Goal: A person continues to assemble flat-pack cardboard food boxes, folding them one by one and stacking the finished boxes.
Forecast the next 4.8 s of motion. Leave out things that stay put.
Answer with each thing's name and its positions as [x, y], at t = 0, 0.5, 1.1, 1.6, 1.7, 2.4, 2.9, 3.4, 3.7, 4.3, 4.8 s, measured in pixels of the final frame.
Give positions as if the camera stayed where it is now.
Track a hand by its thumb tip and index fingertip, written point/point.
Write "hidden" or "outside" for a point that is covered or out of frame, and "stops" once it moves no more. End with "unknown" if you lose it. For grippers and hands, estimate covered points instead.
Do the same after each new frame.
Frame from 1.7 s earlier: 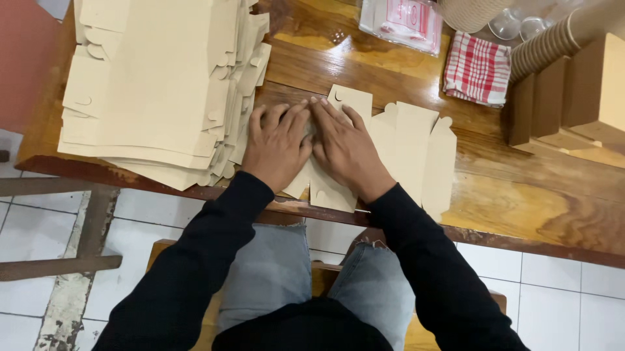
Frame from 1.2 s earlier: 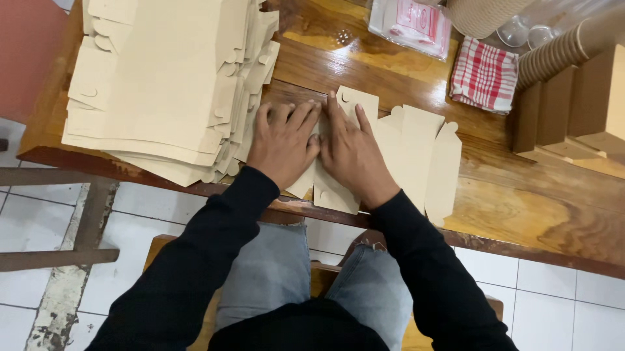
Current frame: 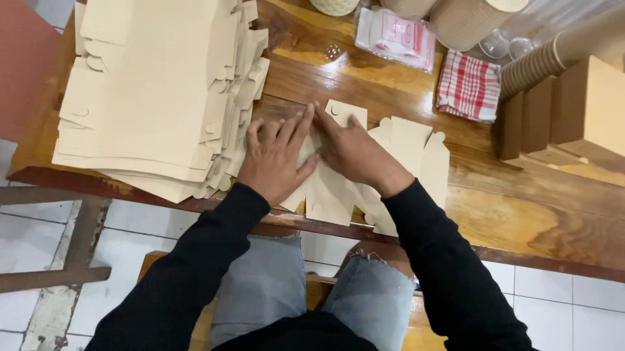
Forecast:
flat die-cut cardboard box blank: [355, 168] [358, 170] [364, 174] [363, 175] [363, 174] [362, 174] [363, 174] [370, 179] stops
left hand: [315, 156]/[312, 109] [325, 161]/[300, 101] [325, 162]/[329, 126] [321, 165]/[335, 130] [321, 164]/[335, 129] [319, 165]/[332, 130] [328, 166]/[343, 123] [333, 176]/[355, 164] [354, 179]/[363, 151] [359, 183]/[373, 139] [358, 183]/[373, 138]
right hand: [322, 153]/[314, 105] [344, 167]/[362, 95] [336, 167]/[339, 156] [331, 164]/[336, 130] [331, 164]/[339, 128] [352, 156]/[357, 135] [358, 165]/[357, 136] [379, 172]/[396, 120] [383, 171]/[388, 124] [382, 175]/[379, 151] [380, 173]/[380, 139]

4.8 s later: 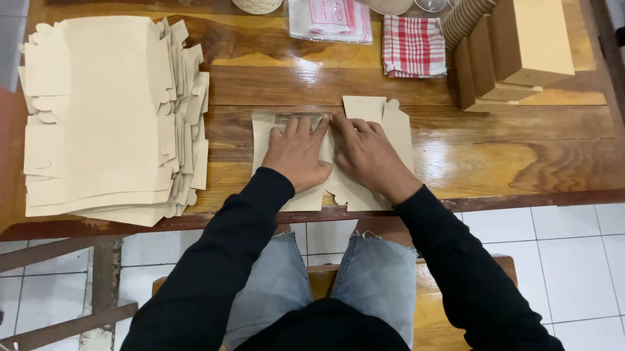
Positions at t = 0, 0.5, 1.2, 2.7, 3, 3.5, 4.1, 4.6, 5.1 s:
flat die-cut cardboard box blank: [332, 158] [332, 158] [331, 158] [311, 161] [311, 162] [312, 163] [313, 161] [312, 163] [301, 161]
left hand: [319, 167]/[326, 120] [319, 168]/[324, 119] [317, 171]/[328, 117] [333, 177]/[325, 137] [330, 182]/[340, 133] [332, 184]/[342, 119] [334, 184]/[343, 118] [342, 186]/[339, 150] [335, 186]/[342, 157]
right hand: [338, 152]/[330, 119] [350, 148]/[357, 106] [351, 159]/[347, 113] [354, 167]/[349, 103] [350, 167]/[348, 149] [349, 168]/[352, 150] [355, 170]/[367, 146] [383, 174]/[391, 143] [366, 177]/[379, 100]

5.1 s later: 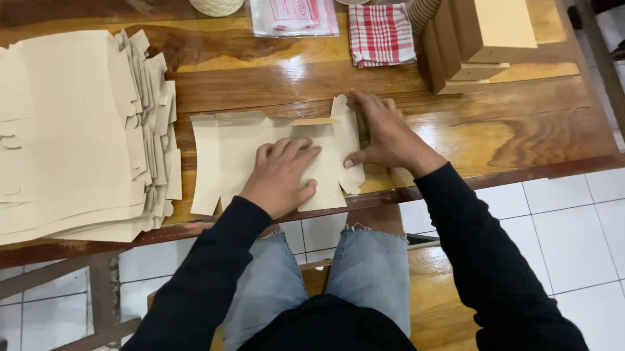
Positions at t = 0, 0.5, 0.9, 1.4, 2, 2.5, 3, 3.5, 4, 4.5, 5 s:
flat die-cut cardboard box blank: [278, 161] [282, 164] [280, 163] [278, 161] [280, 162] [293, 152] [311, 164] [328, 162] [327, 150] [325, 145] [318, 145]
left hand: [314, 182]/[319, 153] [331, 173]/[330, 135] [340, 173]/[337, 123] [338, 172]/[335, 120] [331, 174]/[331, 121] [288, 171]/[277, 144] [318, 193]/[290, 180] [349, 210]/[324, 208] [263, 146]/[249, 88] [271, 160]/[265, 139] [267, 161]/[249, 132]
right hand: [344, 171]/[350, 92] [351, 168]/[347, 118] [350, 167]/[344, 121] [349, 166]/[360, 109] [348, 166]/[373, 110] [371, 139]/[378, 120] [320, 166]/[320, 145] [317, 181]/[304, 151] [335, 182]/[303, 156] [323, 166]/[307, 153] [272, 154]/[271, 152]

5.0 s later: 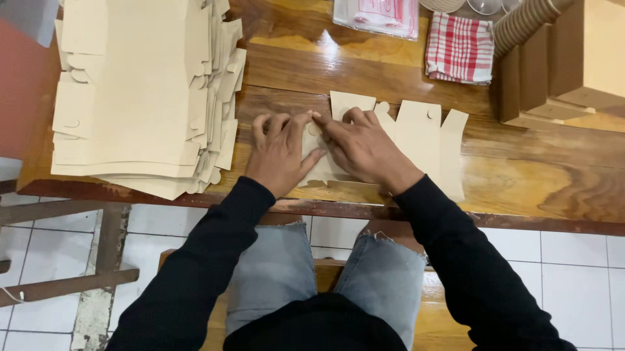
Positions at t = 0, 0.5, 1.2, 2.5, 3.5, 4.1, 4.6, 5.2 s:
flat die-cut cardboard box blank: [378, 148] [377, 147] [376, 152] [376, 155] [374, 156] [368, 154] stops
left hand: [320, 152]/[310, 119] [321, 152]/[309, 113] [320, 152]/[286, 85] [315, 161]/[331, 124] [328, 164]/[328, 125] [314, 166]/[327, 102] [359, 170]/[354, 149] [354, 155]/[358, 128]
right hand: [331, 146]/[329, 144] [346, 146]/[341, 145] [373, 161]/[378, 126] [373, 170]/[350, 144] [376, 168]/[364, 147] [373, 166]/[385, 125] [374, 171]/[374, 102] [373, 168]/[373, 127]

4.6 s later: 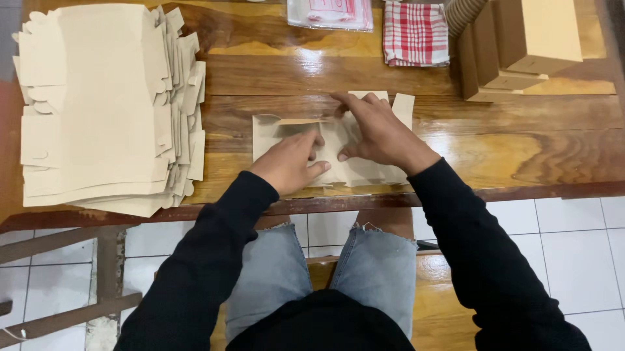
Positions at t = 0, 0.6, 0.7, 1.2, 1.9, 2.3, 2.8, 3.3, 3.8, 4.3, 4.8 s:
flat die-cut cardboard box blank: [333, 147] [332, 147] [332, 147] [332, 148] [317, 151] [314, 151] [313, 153] [312, 154] [312, 155] [315, 151] [303, 154]
left hand: [328, 165]/[322, 145] [322, 151]/[324, 124] [320, 151]/[322, 124] [320, 146]/[320, 123] [304, 161]/[303, 150] [324, 164]/[328, 144] [325, 166]/[328, 134] [332, 152]/[333, 118] [333, 147]/[328, 118] [333, 154]/[326, 147] [327, 156]/[339, 135]
right hand: [343, 163]/[332, 96] [342, 161]/[335, 121] [342, 159]/[337, 120] [342, 161]/[347, 120] [369, 160]/[370, 138] [360, 166]/[357, 85] [361, 161]/[351, 131] [358, 162]/[344, 128] [362, 171]/[369, 125] [391, 162]/[402, 123] [374, 168]/[381, 98]

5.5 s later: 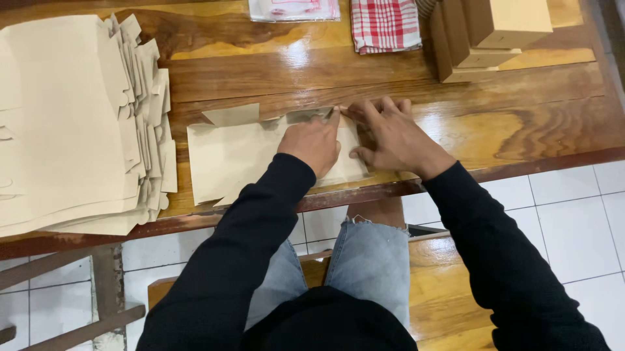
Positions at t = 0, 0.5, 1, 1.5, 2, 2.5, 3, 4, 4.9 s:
flat die-cut cardboard box blank: [277, 157] [278, 154] [278, 155] [279, 155] [316, 161] [319, 160] [319, 160] [318, 165] [315, 170]
left hand: [335, 141]/[334, 115] [329, 146]/[333, 113] [251, 161]/[264, 150] [276, 175]/[276, 155] [354, 233]/[324, 199] [332, 115]/[337, 100] [336, 108]/[356, 65] [349, 97]/[352, 93] [351, 98]/[355, 97]
right hand: [353, 158]/[352, 112] [352, 156]/[362, 109] [354, 156]/[364, 142] [303, 136]/[342, 128] [291, 151]/[305, 93] [363, 98]/[373, 86] [357, 104]/[364, 95] [366, 102]/[371, 84] [355, 101]/[378, 77]

